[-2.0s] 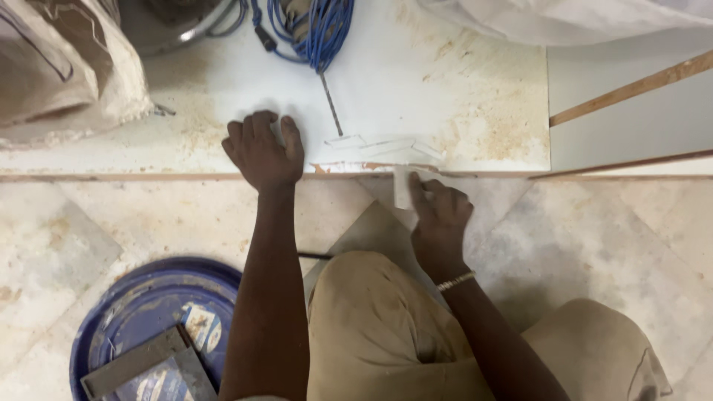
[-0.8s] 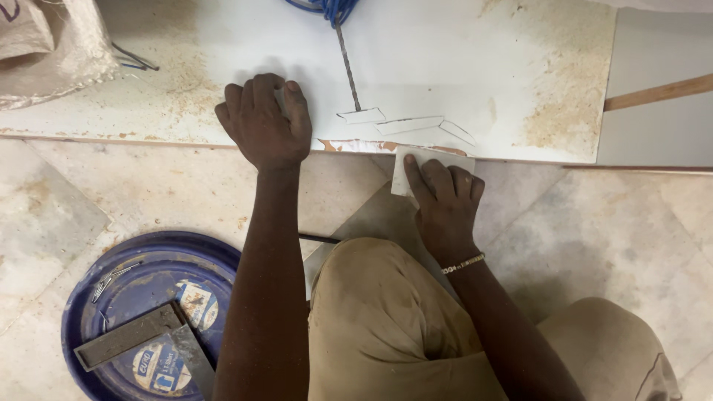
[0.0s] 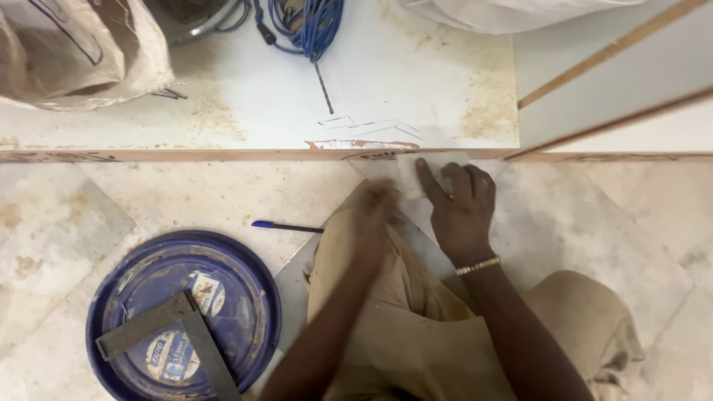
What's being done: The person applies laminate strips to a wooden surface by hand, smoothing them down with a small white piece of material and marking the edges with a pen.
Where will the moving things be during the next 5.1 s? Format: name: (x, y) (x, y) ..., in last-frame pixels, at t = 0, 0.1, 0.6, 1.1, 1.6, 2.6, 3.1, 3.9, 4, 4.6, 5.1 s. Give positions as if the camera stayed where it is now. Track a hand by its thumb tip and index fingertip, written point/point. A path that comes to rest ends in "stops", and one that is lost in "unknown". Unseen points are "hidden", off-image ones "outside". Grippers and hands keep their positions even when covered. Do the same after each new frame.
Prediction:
white rectangular block: (430, 175) (432, 179) (436, 162) (487, 119) (395, 182) (382, 174) (384, 171) (389, 171) (392, 171) (418, 177) (363, 166)
left hand: (380, 184)/(382, 179) (408, 196)/(410, 188) (421, 164)/(416, 160) (461, 102)/(429, 111) (386, 182)/(385, 180) (368, 176)/(369, 179) (370, 166)/(370, 172) (375, 166)/(372, 168) (378, 167)/(376, 169) (405, 171)/(401, 168) (354, 163)/(347, 162)
right hand: (446, 194)/(423, 162) (447, 194)/(424, 165) (499, 205)/(484, 201) (520, 127)/(508, 125) (420, 184)/(424, 180) (401, 179)/(403, 180) (404, 176)/(404, 175) (410, 180)/(411, 174) (412, 180)/(413, 174) (436, 188)/(438, 186) (388, 174)/(389, 168)

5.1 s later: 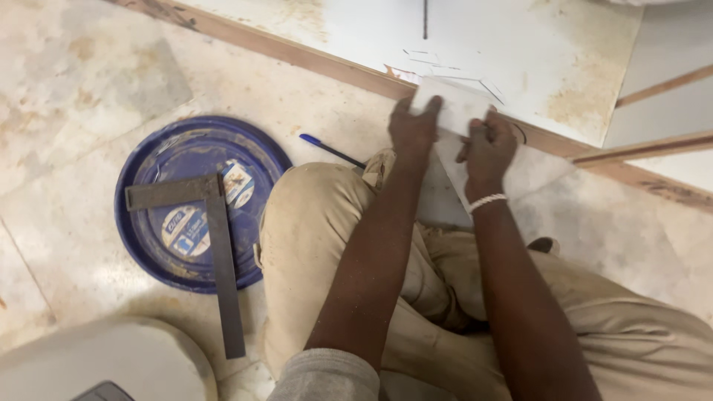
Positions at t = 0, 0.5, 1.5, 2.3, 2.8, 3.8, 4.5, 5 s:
white rectangular block: (451, 107) (403, 98) (424, 104) (474, 118) (501, 130) (496, 134) (437, 123) (201, 150)
left hand: (445, 100)/(431, 99) (387, 89)/(375, 96) (411, 95)/(399, 101) (467, 107)/(455, 110) (494, 117)/(483, 118) (492, 120)/(480, 116) (431, 111)/(405, 98) (179, 151)/(164, 148)
right hand: (476, 121)/(478, 116) (419, 110)/(422, 113) (444, 111)/(447, 113) (495, 130)/(497, 132) (519, 143)/(522, 145) (516, 145)/(521, 147) (457, 137)/(460, 138) (339, 133)/(338, 116)

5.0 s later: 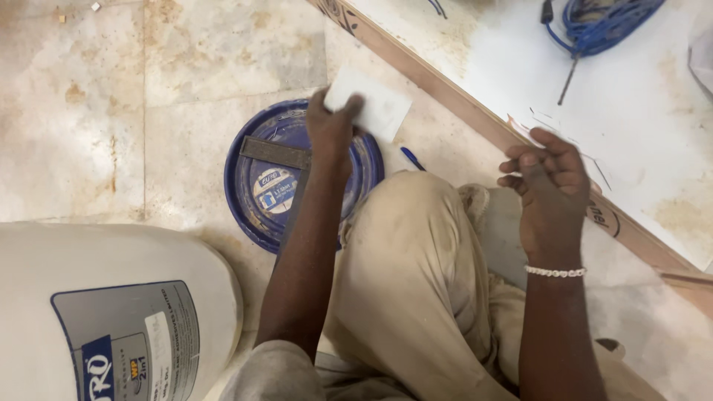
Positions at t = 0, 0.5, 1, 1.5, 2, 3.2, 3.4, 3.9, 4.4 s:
white rectangular block: (369, 105) (360, 120) (341, 131) stops
small thin white laminate strip: (602, 173) (602, 173) (602, 173) (618, 185) (637, 198) (585, 191) (579, 188) (596, 179) (587, 175)
left hand: (363, 97)/(348, 88) (353, 128)/(335, 119) (551, 161)/(580, 79) outside outside (686, 12)/(647, 48) (688, 15)/(640, 51) (634, 69)/(631, 53) (658, 72)/(651, 54)
right hand: (528, 155)/(535, 139) (368, 149)/(371, 132) (543, 151)/(525, 116) (695, 179)/(707, 175) (702, 174)/outside (588, 154)/(600, 154) (584, 148)/(596, 149) (597, 151)/(605, 153) (596, 142)/(598, 146)

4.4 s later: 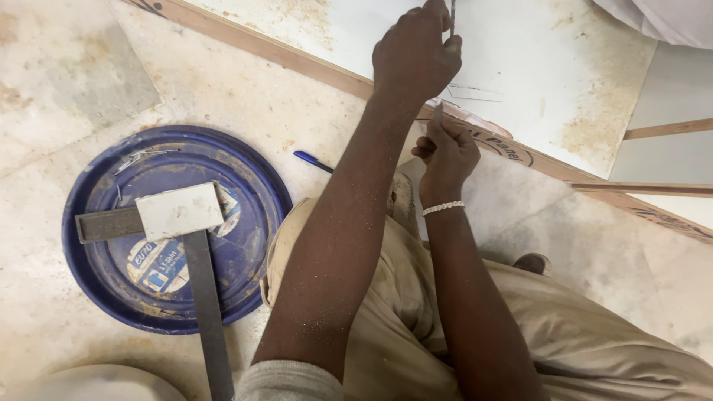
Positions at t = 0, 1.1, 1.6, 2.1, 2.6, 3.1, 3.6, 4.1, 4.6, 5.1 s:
small thin white laminate strip: (438, 113) hidden hidden hidden hidden hidden hidden hidden hidden (416, 96)
left hand: (453, 42)/(439, 25) (457, 38)/(443, 28) (454, 36)/(441, 22) (452, 34)/(438, 23) (451, 31)/(438, 23) (451, 28)/(437, 21) (449, 16)/(436, 6) (450, 11)/(437, 11) (444, 21)/(429, 14) (441, 29)/(426, 18)
right hand: (433, 122)/(436, 124) (417, 114)/(419, 119) (414, 115)/(418, 126) (410, 116)/(412, 133) (416, 120)/(410, 123) (412, 111)/(413, 110) (398, 101)/(400, 104) (393, 108)/(396, 113) (404, 114)/(404, 109) (412, 107)/(414, 104)

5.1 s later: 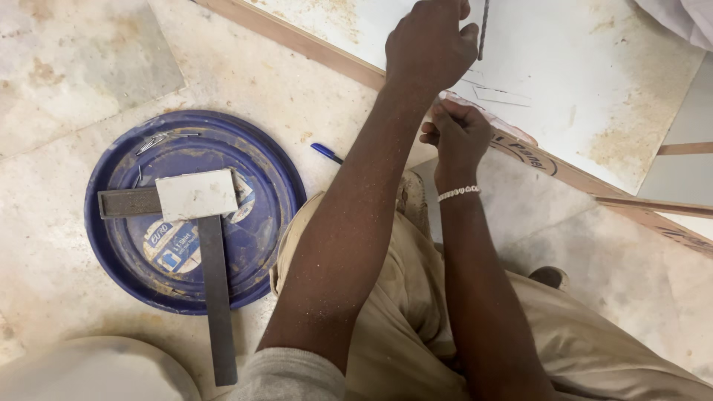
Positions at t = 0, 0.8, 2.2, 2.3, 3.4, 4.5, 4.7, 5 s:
small thin white laminate strip: (442, 97) (442, 98) (479, 123) (490, 128) (486, 130) (527, 149) (538, 155) (517, 149)
left hand: (473, 29)/(458, 17) (475, 24)/(461, 11) (483, 43)/(471, 28) (484, 43)/(473, 29) (485, 47)/(474, 34) (490, 72)/(484, 55) stops
right hand: (436, 107)/(438, 104) (440, 113)/(436, 115) (479, 143)/(478, 132) (491, 146)/(489, 138) (475, 143)/(481, 142) (532, 159)/(533, 162) (536, 167)/(535, 169) (516, 161)/(515, 164)

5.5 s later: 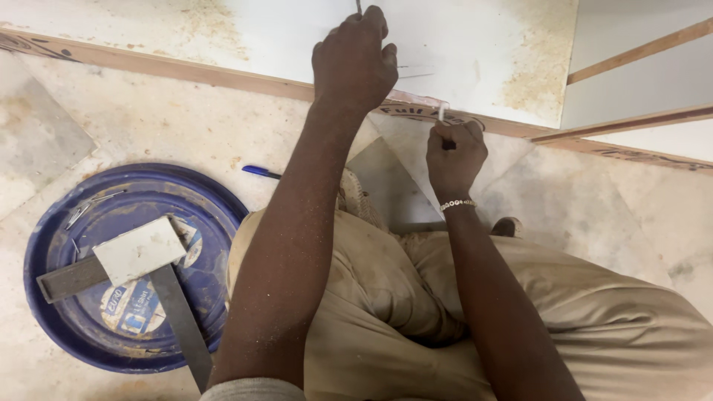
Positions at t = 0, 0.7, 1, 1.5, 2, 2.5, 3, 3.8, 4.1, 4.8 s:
small thin white laminate strip: (442, 114) (436, 111) (447, 111) (455, 102) (465, 86) (454, 82) (465, 87) (443, 105) stops
left hand: (390, 49)/(378, 35) (392, 49)/(380, 34) (392, 50)/(380, 35) (395, 54)/(383, 37) (474, 97)/(457, 103) (445, 92)/(441, 94) (461, 100)/(457, 106) (425, 97)/(428, 85) (421, 107)/(428, 93) (419, 105)/(422, 97)
right hand: (439, 128)/(440, 128) (440, 124)/(439, 126) (450, 127)/(447, 125) (455, 113)/(458, 118) (473, 94)/(491, 84) (489, 109)/(494, 100) (463, 110)/(468, 98) (462, 107)/(459, 103) (457, 107)/(455, 101) (452, 113)/(456, 100)

